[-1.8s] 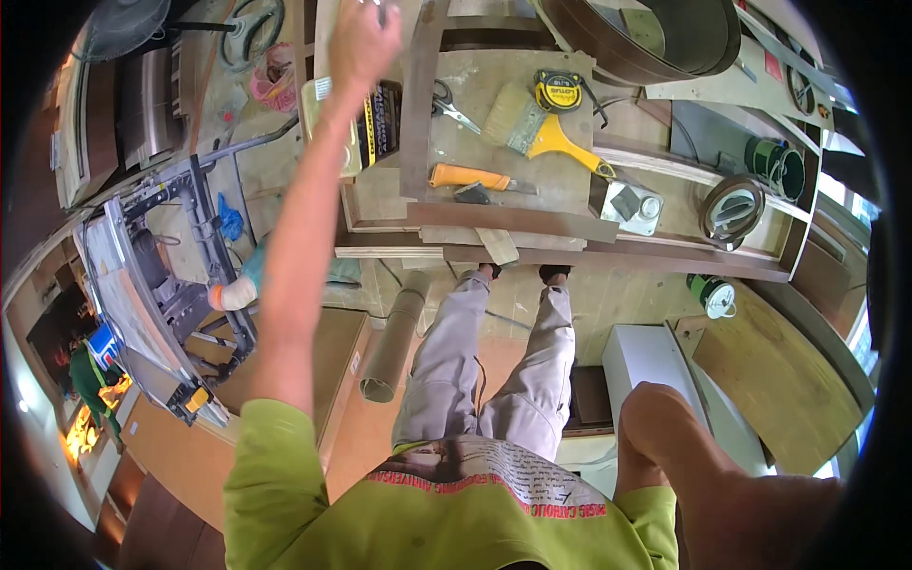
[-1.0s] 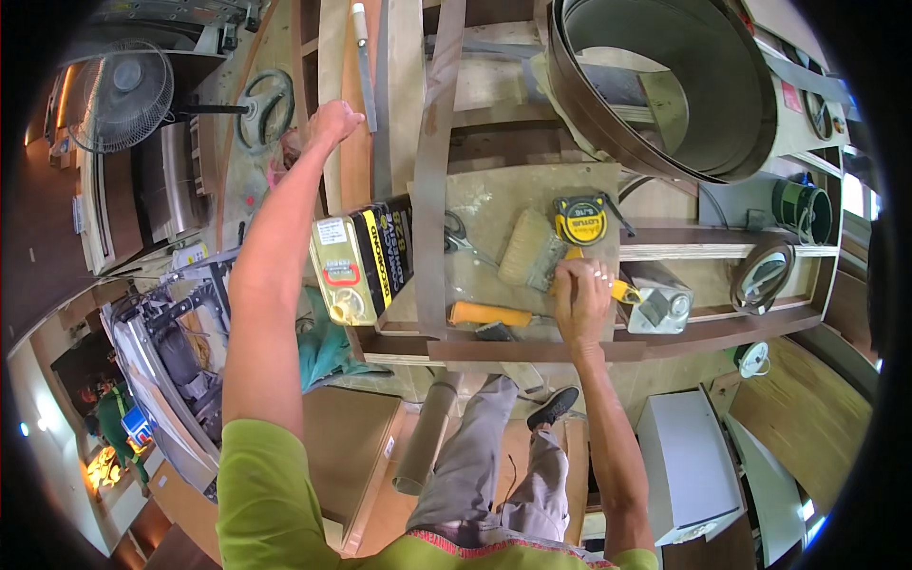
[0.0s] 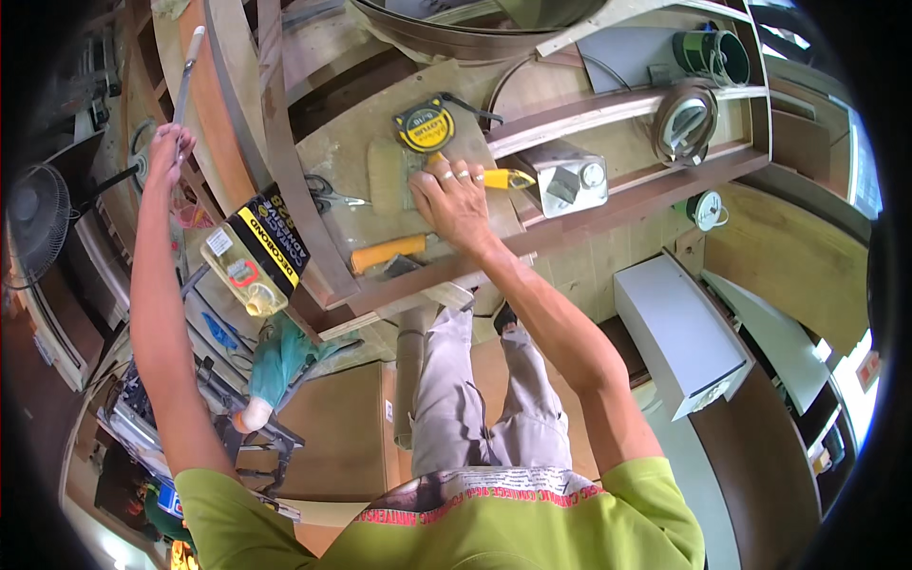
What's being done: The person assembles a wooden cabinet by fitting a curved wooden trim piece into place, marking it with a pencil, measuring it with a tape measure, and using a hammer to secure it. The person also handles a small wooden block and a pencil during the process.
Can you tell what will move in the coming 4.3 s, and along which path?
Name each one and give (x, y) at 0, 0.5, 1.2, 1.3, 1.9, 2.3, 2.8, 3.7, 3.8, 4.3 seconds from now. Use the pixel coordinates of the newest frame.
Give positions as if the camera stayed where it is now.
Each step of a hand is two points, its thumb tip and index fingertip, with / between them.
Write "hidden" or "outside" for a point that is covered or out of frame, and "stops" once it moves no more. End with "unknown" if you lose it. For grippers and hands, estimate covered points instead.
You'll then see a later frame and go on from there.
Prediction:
metal file with pale handle: (185, 88) (275, 213) (568, 276) (547, 280) (511, 277) (465, 279) (582, 208) (578, 219) stops
short brown laminate trim strip: (435, 275) (435, 275) (451, 255) (448, 255) (455, 247) (397, 235) (456, 278) (475, 244) (480, 241) (462, 248)
small pale wooden block: (449, 295) (449, 295) (449, 295) (449, 295) (449, 295) (433, 285) (410, 218) stops
left hand: (178, 126)/(176, 127) (223, 328)/(226, 320) (403, 291)/(398, 287) (408, 281)/(406, 274) (442, 258)/(430, 245) (349, 289)/(343, 281) (404, 306)/(401, 300) (449, 251)/(448, 234) (476, 254)/(474, 234) (504, 242)/(500, 219)
right hand: (418, 188)/(418, 180) (403, 303)/(393, 289) (552, 307)/(545, 302) (530, 306)/(522, 298) (487, 296)/(484, 283) (456, 295)/(449, 284) (548, 236)/(543, 218) (552, 219)/(546, 206) stops

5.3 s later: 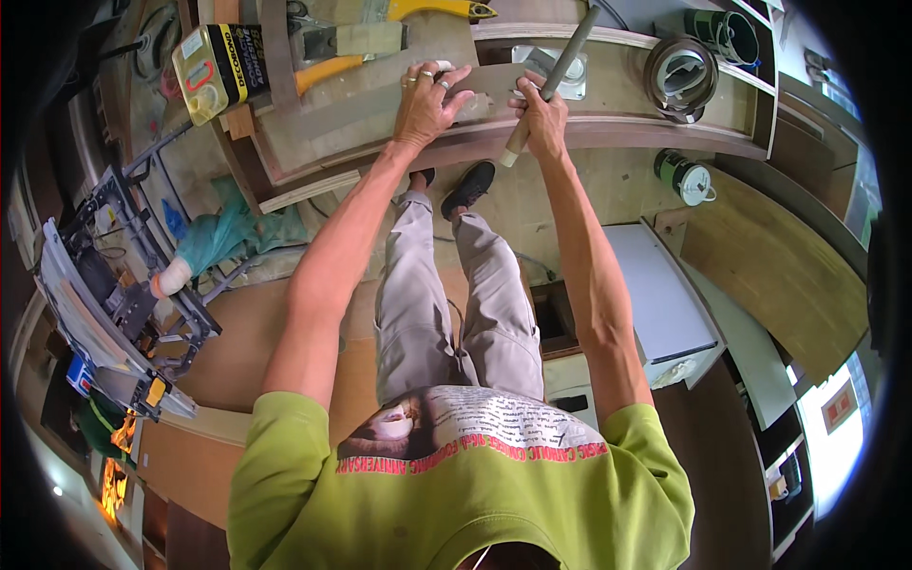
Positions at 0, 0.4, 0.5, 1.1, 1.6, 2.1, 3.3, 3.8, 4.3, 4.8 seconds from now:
metal file with pale handle: (551, 85) (551, 83) (550, 84) (551, 93) (552, 89) (551, 83) (551, 90) (555, 91) (548, 125) (502, 103)
short brown laminate trim strip: (406, 95) (408, 95) (407, 95) (409, 104) (409, 99) (407, 97) (406, 100) (405, 100) (409, 118) (397, 109)
left hand: (470, 95)/(470, 68) (469, 93)/(468, 67) (468, 92)/(468, 67) (471, 115)/(467, 77) (469, 101)/(469, 71) (464, 98)/(465, 70) (468, 99)/(467, 72) (468, 100)/(468, 73) (470, 102)/(473, 77) (477, 105)/(476, 85)
right hand: (522, 79)/(524, 74) (522, 78)/(523, 72) (522, 77)/(523, 71) (521, 87)/(522, 81) (522, 83)/(524, 75) (519, 83)/(523, 75) (523, 85)/(524, 80) (533, 85)/(531, 79) (548, 129)/(539, 125) (500, 118)/(503, 106)

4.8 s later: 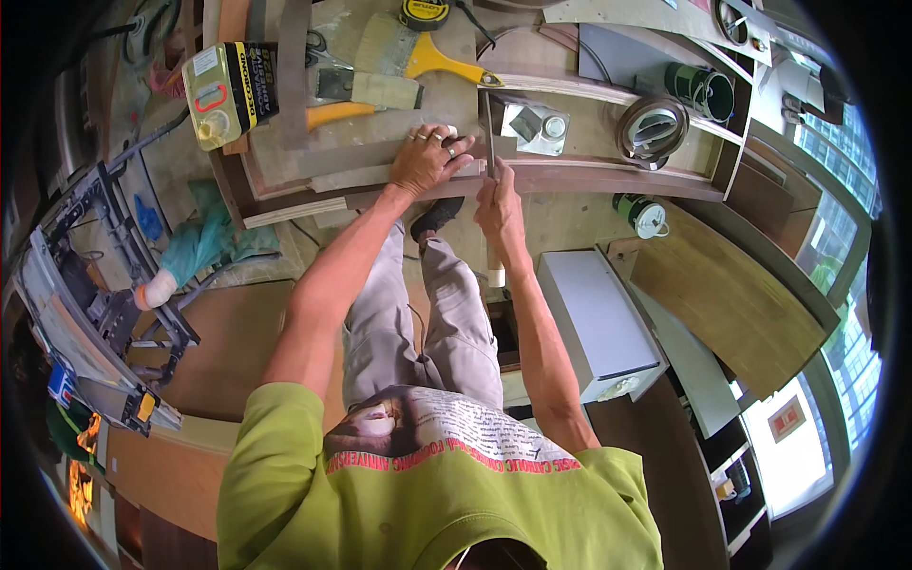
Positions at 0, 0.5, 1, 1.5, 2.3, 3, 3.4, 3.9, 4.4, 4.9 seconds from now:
metal file with pale handle: (492, 164) (487, 161) (484, 158) (490, 163) (484, 172) (483, 165) (484, 165) (500, 163) (498, 159) (394, 88)
short brown laminate trim strip: (395, 154) (392, 156) (392, 160) (390, 161) (389, 159) (391, 157) (388, 159) (391, 178) (415, 167) (365, 245)
left hand: (468, 159)/(469, 140) (471, 163)/(474, 145) (470, 165)/(471, 147) (470, 163)/(471, 144) (470, 162)/(473, 144) (469, 163)/(473, 144) (465, 162)/(470, 142) (461, 158)/(468, 139) (465, 158)/(465, 141) (319, 232)/(308, 228)
right hand: (489, 178)/(492, 167) (483, 187)/(490, 184) (480, 184)/(489, 181) (484, 188)/(491, 188) (481, 184)/(487, 186) (477, 182)/(486, 179) (480, 191)/(489, 187) (480, 169)/(486, 166) (480, 161)/(486, 160) (438, 97)/(434, 69)

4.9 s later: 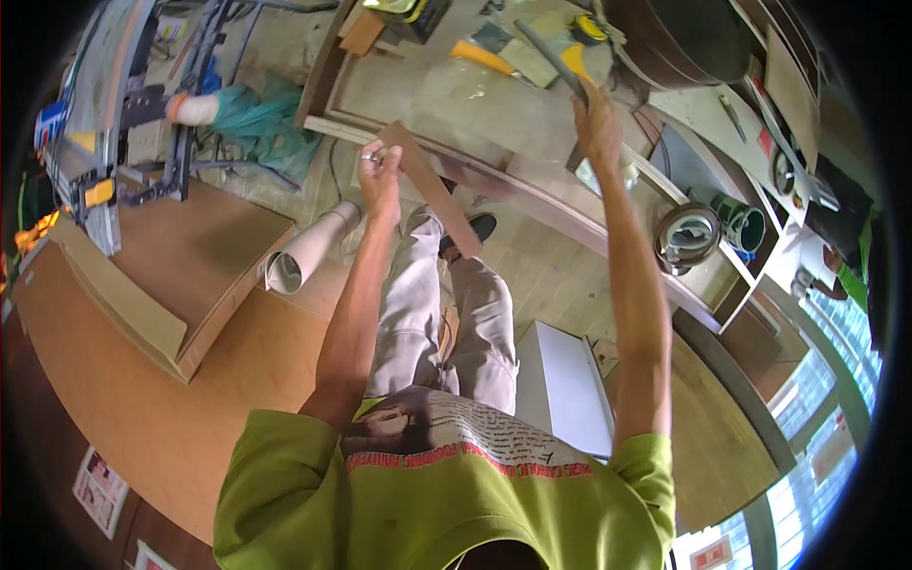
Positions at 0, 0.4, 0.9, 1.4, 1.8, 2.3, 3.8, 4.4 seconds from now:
metal file with pale handle: (559, 66) (541, 27) (544, 37) stops
short brown laminate trim strip: (432, 188) (371, 175) (357, 152) (363, 147) (366, 146) stops
left hand: (401, 148)/(389, 142) (318, 162)/(307, 162) (305, 145)/(297, 145) (315, 139)/(306, 140) (319, 138)/(310, 139) (318, 138)/(310, 141) (320, 139)/(312, 142) (324, 140)/(317, 142)
right hand: (576, 98)/(585, 76) (549, 38)/(548, 18) (450, 155)/(453, 148) (428, 171)/(431, 174) (413, 173)/(409, 177) (414, 169)/(411, 171) (424, 168)/(410, 173) (429, 171)/(413, 172)

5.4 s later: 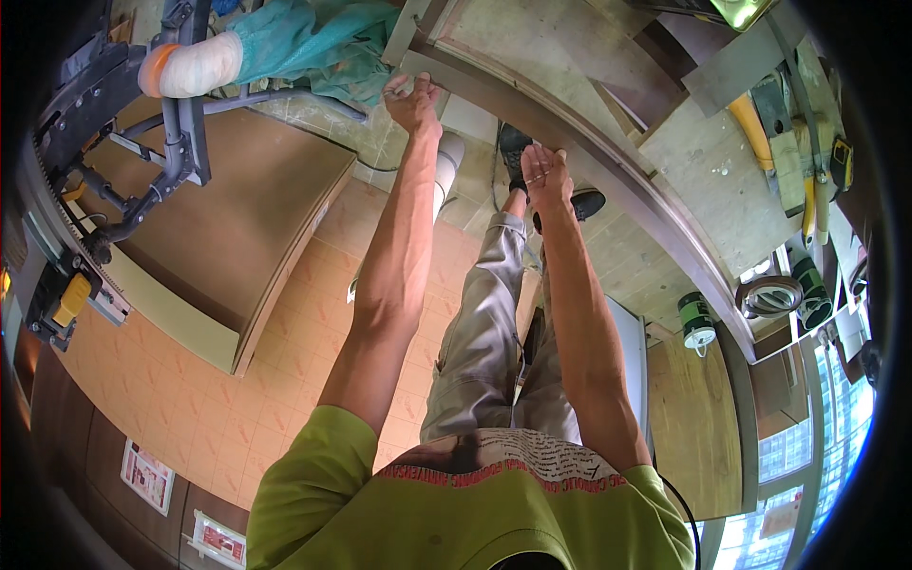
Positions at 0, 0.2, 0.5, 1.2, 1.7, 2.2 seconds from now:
left hand: (425, 74)/(402, 77) (424, 74)/(406, 74) (422, 75)/(404, 73) (421, 74)/(403, 73) (409, 63)/(399, 61) (485, 95)/(481, 82)
right hand: (563, 149)/(540, 146) (561, 150)/(539, 146) (562, 150)/(538, 147) (563, 149)/(539, 146) (546, 148)/(532, 149) (539, 138)/(522, 137)

